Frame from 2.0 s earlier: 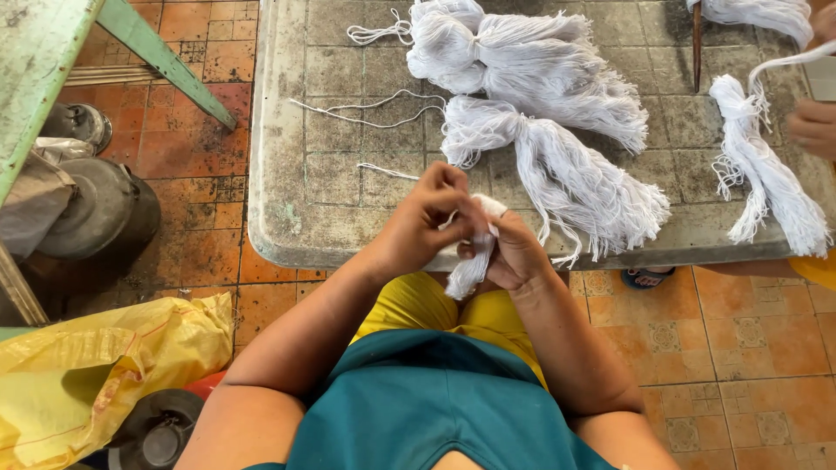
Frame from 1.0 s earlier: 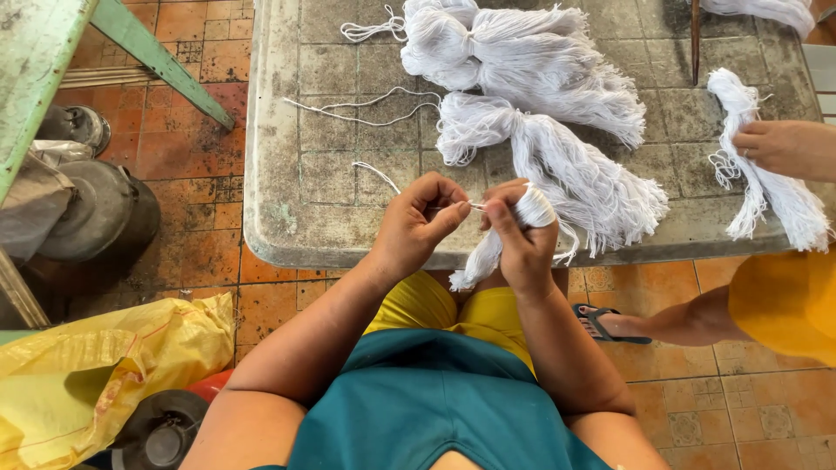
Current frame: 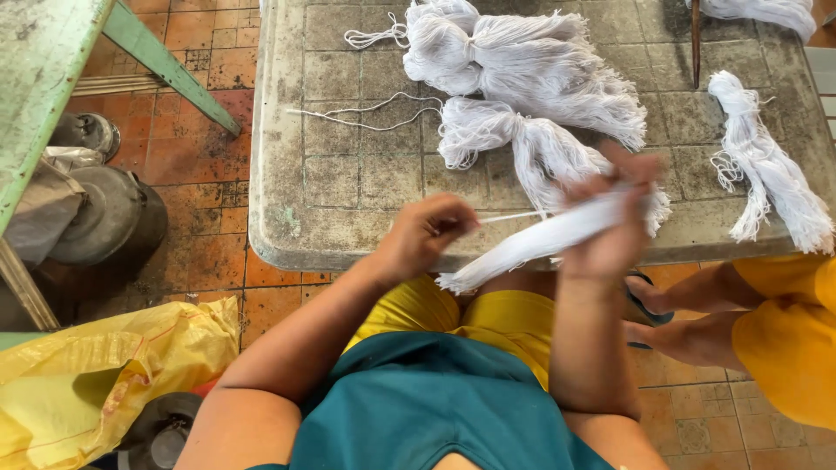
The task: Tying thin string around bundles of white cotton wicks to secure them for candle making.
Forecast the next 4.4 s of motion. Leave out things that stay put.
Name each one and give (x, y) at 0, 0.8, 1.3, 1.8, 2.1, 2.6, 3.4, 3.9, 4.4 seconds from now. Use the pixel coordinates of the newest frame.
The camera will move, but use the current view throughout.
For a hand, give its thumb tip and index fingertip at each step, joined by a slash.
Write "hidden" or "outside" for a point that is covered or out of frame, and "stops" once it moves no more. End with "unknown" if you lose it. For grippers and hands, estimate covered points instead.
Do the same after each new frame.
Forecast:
small folded bundle of white wicks: (555, 235) (637, 220) (490, 245) (521, 229) (584, 239) (590, 238) (595, 239) stops
thin white string: (368, 111) (367, 119) (407, 191) (440, 265) (468, 184) (459, 215) (448, 182) (452, 199) (450, 203)
left hand: (468, 221)/(471, 219) (306, 138)/(300, 144) (340, 148)/(341, 148) (478, 228)/(488, 190) (381, 182)/(388, 195) (365, 170)/(366, 173) (357, 175)/(353, 182) (382, 228)/(379, 229) (379, 251)/(377, 246)
right hand: (634, 194)/(644, 171) (627, 197)/(620, 173) (463, 237)/(458, 224) (481, 218)/(472, 212) (572, 189)/(569, 190) (578, 188)/(577, 187) (588, 177)/(588, 186) (589, 177)/(590, 186) (596, 183)/(595, 182)

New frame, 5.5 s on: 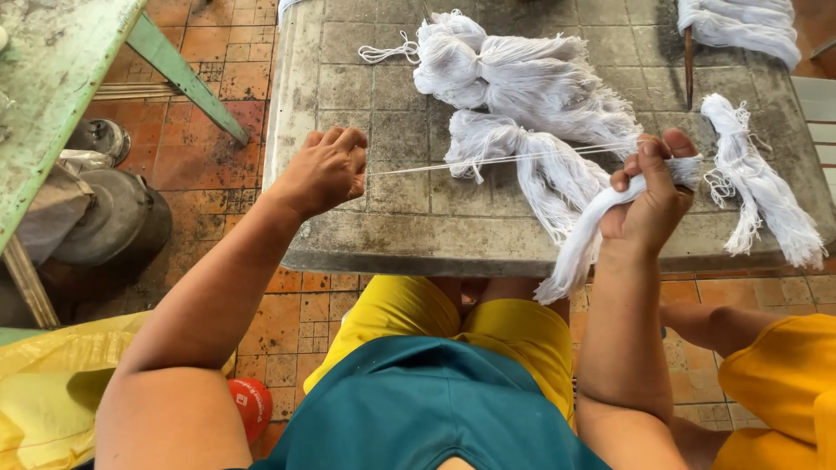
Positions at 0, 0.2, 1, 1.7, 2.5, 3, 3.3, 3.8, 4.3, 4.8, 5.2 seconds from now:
small folded bundle of white wicks: (601, 206) (591, 202) (488, 244) (508, 225) (481, 247) (484, 268) (491, 257) (486, 254) (481, 249) (477, 256) (483, 256)
thin white string: (477, 162) (458, 162) (379, 181) (378, 191) (378, 192) (374, 193) (373, 188) (381, 190) (377, 188) (378, 188) (385, 194)
left hand: (359, 177)/(353, 174) (361, 169)/(355, 167) (491, 203)/(491, 200) (476, 190)/(475, 189) (477, 198)/(480, 196) (488, 240)/(489, 238) (469, 238)/(474, 227) (477, 239)/(482, 230) (489, 221)/(491, 217) (486, 232)/(484, 223) (479, 257)/(480, 240)
right hand: (646, 145)/(668, 137) (601, 147)/(624, 135) (485, 196)/(481, 210) (486, 184)/(491, 186) (463, 251)/(462, 242) (468, 289)/(444, 207) (464, 281)/(464, 269) (462, 285)/(462, 277) (464, 268)/(463, 257) (459, 265)/(459, 250) (464, 277)/(465, 271)

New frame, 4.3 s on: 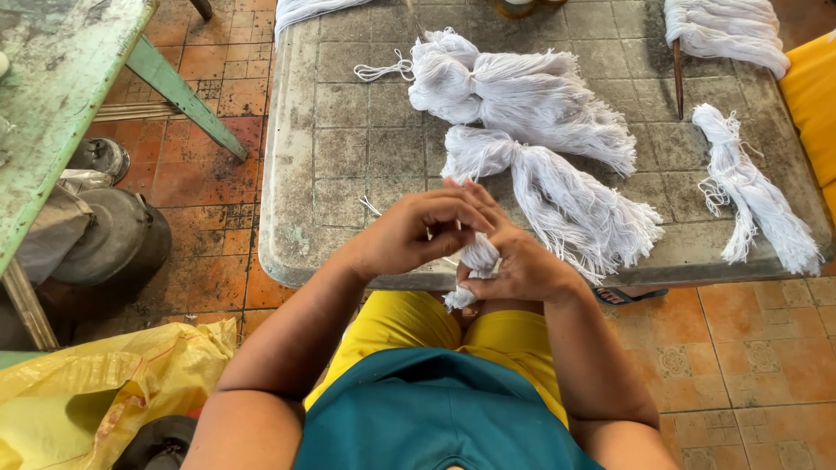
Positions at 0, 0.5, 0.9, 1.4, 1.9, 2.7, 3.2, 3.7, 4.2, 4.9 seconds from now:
small folded bundle of white wicks: (475, 264) (472, 270) (477, 271) (473, 264) (466, 263) (498, 223) (506, 217) (505, 216) (539, 214) (542, 213)
wooden stick with white wick bundles: (359, 4) (359, 4) (359, 4) (359, 4) (359, 4) (359, 4) outside outside (176, 34) (421, 224)
thin white string: (371, 206) (372, 205) (379, 211) (380, 212) (379, 212) (440, 219) (441, 217) (439, 218) (456, 216) (428, 192)
left hand: (482, 236)/(484, 233) (480, 247)/(477, 238) (474, 272)/(474, 255) (475, 280)/(472, 242) (477, 248)/(455, 228) (469, 154)/(467, 158) outside outside (92, 105)/(95, 74) (336, 268)/(358, 243)
right hand: (459, 283)/(458, 272) (455, 280)/(454, 265) (460, 291)/(461, 285) (464, 281)/(463, 259) (463, 254)/(464, 246) (508, 178)/(508, 177) (510, 178)/(519, 175) (512, 175)/(518, 168) (562, 145)/(570, 138) (585, 138)/(597, 134)

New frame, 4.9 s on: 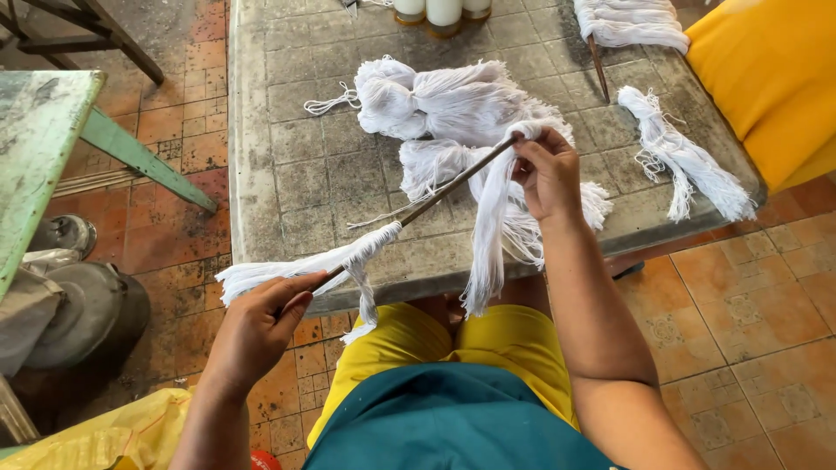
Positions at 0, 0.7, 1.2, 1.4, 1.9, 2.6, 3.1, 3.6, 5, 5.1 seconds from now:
small folded bundle of white wicks: (492, 215) (462, 237) (410, 285) (405, 282) (313, 157) hidden hidden hidden hidden hidden
wooden stick with white wick bundles: (372, 244) (374, 239) (389, 261) (413, 247) (244, 91) (214, 13) (302, 67) stops
medium tied hank of white wicks: (503, 185) (503, 185) (503, 185) (503, 185) (503, 185) (503, 185) (503, 185) (503, 185) (478, 204) (483, 200)
looped piece of white string: (330, 103) (330, 103) (330, 103) (330, 103) (330, 103) (330, 103) (348, 93) (366, 199) (328, 185) (328, 185)
left hand: (306, 300)/(324, 273) (318, 287)/(334, 264) (351, 274)/(358, 261) (390, 251)/(384, 246) (155, 72)/(159, 49) (250, 1)/outside (343, 103)/(340, 101) (360, 189)/(361, 190) (418, 217)/(405, 178) (426, 223)/(417, 181)
right hand: (515, 143)/(524, 138) (439, 201)/(463, 185) (410, 240)/(347, 205) (405, 272)/(344, 178) (426, 283)/(402, 264) (441, 211)/(433, 188) (438, 200)/(429, 181) (443, 203)/(439, 191) (528, 234)/(530, 171) (495, 242)/(502, 173)

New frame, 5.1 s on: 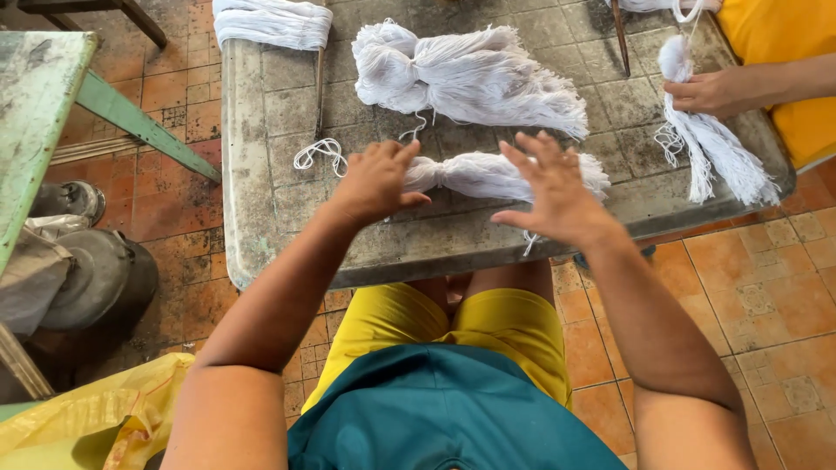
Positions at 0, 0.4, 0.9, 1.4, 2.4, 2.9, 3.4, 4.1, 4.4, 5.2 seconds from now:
medium tied hank of white wicks: (483, 175) (477, 170) (498, 167) (491, 174) (508, 170) (495, 160) (495, 160) (495, 160) (489, 149) (486, 137)
single white wick strand: hidden hidden hidden hidden (215, 191) (296, 150) (418, 89) (350, 107) (368, 115) hidden
left hand: (423, 198)/(415, 154) (411, 195)/(425, 156) (375, 177)/(391, 137) (362, 174)/(360, 171) (26, 211)/(23, 213) (356, 115)/(359, 118) (330, 34)/(326, 42) (341, 44)/(342, 51) (359, 89)/(361, 90) (404, 118)/(401, 121)
right hand: (494, 219)/(503, 146) (510, 180)/(497, 131) (585, 193)/(593, 105) (445, 185)/(435, 153) (471, 168)/(460, 161) (441, 160)/(437, 127) (520, 156)/(501, 164) (370, 99)/(368, 85) (481, 168)/(469, 134) (485, 137)/(482, 116)

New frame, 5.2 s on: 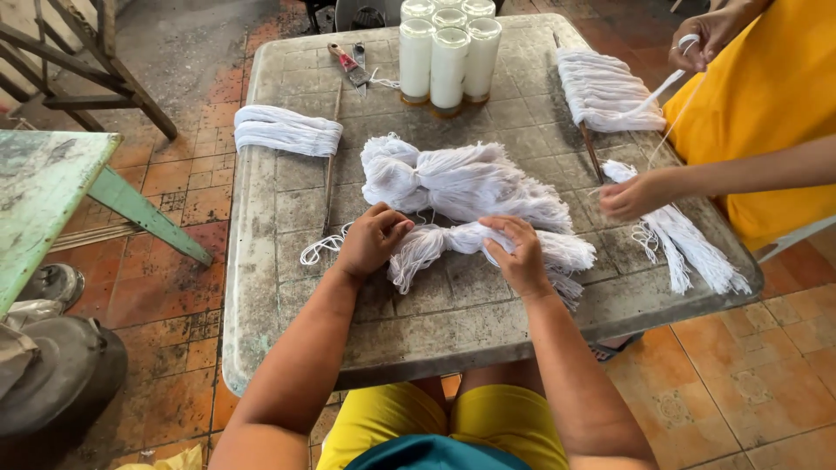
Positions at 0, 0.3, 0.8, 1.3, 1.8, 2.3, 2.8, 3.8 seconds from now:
medium tied hank of white wicks: (490, 244) (487, 242) (488, 240) (482, 229) (476, 227) stops
left hand: (412, 223)/(408, 225) (403, 215)/(399, 219) (424, 266)/(428, 227) (397, 245)/(406, 217) (335, 225)/(328, 222) (344, 222)/(336, 239) (331, 220)/(349, 221) (325, 226)/(343, 229)
right hand: (486, 241)/(482, 223) (483, 236)/(481, 224) (474, 250)/(476, 239) (488, 239)/(491, 234) (490, 231)/(491, 227) (487, 233)/(486, 231) stops

